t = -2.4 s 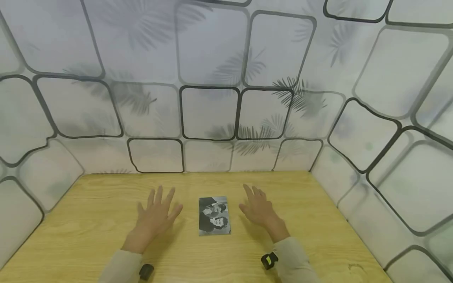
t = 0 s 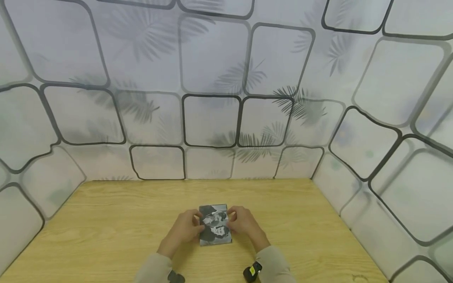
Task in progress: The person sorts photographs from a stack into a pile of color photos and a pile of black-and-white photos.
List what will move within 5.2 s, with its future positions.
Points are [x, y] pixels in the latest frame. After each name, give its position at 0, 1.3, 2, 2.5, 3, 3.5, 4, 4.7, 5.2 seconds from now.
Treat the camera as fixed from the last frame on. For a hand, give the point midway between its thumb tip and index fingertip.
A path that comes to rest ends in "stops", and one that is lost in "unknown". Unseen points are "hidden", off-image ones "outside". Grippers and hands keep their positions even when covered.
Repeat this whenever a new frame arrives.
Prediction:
black-and-white close-up photo of two faces: [214, 225] [212, 223] [214, 220] [218, 213] [228, 218] [245, 214] [259, 211] [269, 215] [271, 216]
left hand: [204, 222] [199, 222] [204, 216] [207, 213] [217, 219] [232, 215] [247, 213] [257, 216] [258, 218]
right hand: [227, 220] [226, 219] [227, 211] [229, 207] [238, 210] [256, 206] [269, 206] [280, 211] [280, 211]

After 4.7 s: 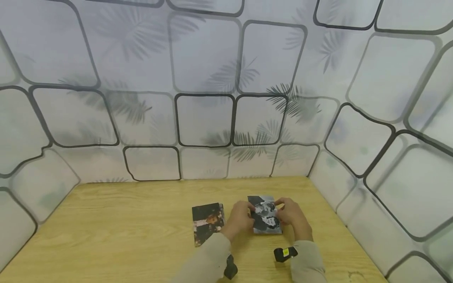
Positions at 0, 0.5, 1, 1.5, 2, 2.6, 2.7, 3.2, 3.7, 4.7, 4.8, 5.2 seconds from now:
dark color photo of a person in a suit: [209, 222] [209, 222] [209, 222] [209, 222] [198, 224] [199, 223] [199, 223] [199, 223] [198, 222] [176, 216] [169, 219] [161, 220]
left hand: [253, 215] [254, 217] [252, 217] [221, 210] [193, 218] [195, 222] [194, 222] [194, 220] [194, 216] [175, 216] [169, 218] [157, 220]
right hand: [276, 209] [276, 210] [276, 209] [245, 203] [219, 214] [220, 216] [220, 217] [219, 218] [220, 217] [198, 213] [193, 215] [183, 218]

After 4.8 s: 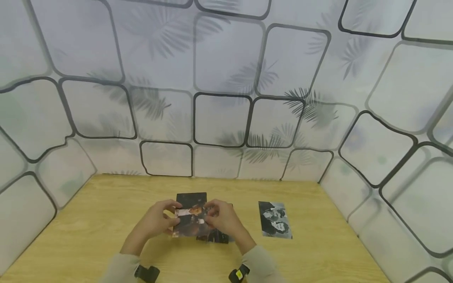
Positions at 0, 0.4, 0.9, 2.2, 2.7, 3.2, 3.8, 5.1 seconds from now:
dark color photo of a person in a suit: [191, 215] [182, 215] [169, 219] [160, 219] [160, 219] [160, 219] [160, 219] hidden
color photo of purple city lights at night: [216, 234] [216, 234] [216, 234] [216, 234] [216, 234] [220, 222] [214, 215] [158, 217]
left hand: [182, 213] [170, 214] [157, 217] [170, 216] [197, 218] [206, 217] [201, 214] [148, 216]
right hand: [205, 213] [195, 214] [183, 219] [201, 213] [225, 212] [228, 217] [224, 213] [174, 217]

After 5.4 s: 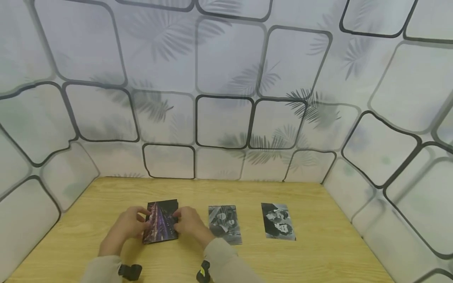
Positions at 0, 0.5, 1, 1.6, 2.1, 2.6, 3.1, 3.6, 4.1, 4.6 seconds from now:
gray black-and-white photo of two people: [225, 225] [225, 225] [225, 225] [225, 225] [225, 225] [237, 226] [240, 227] [238, 226] [250, 221] [267, 218]
left hand: [150, 219] [151, 220] [152, 219] [169, 215] [202, 222] [211, 220] [213, 221] [207, 221] [216, 215] [226, 211]
right hand: [175, 221] [172, 223] [170, 224] [203, 215] [234, 215] [237, 218] [238, 219] [237, 220] [239, 210] [249, 206]

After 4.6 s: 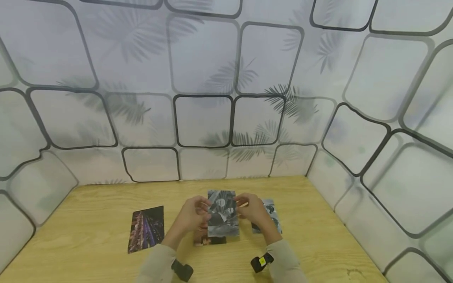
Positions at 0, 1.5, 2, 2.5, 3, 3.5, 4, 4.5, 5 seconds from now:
gray black-and-white photo of two people: [223, 213] [257, 213] [262, 213] [264, 213] [264, 213] [265, 217] stops
left hand: [211, 211] [244, 211] [248, 212] [253, 213] [255, 213] [255, 214] [248, 212] [237, 208] [225, 208]
right hand: [234, 204] [268, 206] [273, 207] [274, 207] [274, 207] [274, 207] [270, 202] [263, 200] [257, 201]

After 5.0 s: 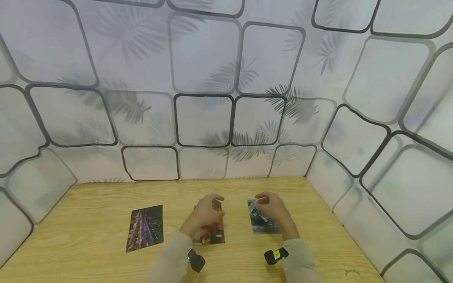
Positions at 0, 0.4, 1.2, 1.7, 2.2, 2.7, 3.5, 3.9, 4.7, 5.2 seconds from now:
color photo of a woman in red: [211, 230] [211, 230] [211, 230] [207, 225] [207, 225] [206, 224] [199, 221] [191, 223] [165, 224] [155, 223]
left hand: [224, 208] [211, 208] [191, 213] [193, 214] [193, 214] [195, 213] [188, 206] [180, 209] [155, 216] [143, 216]
right hand: [257, 202] [246, 205] [228, 211] [220, 213] [219, 215] [219, 215] [214, 213] [205, 215] [182, 219] [171, 218]

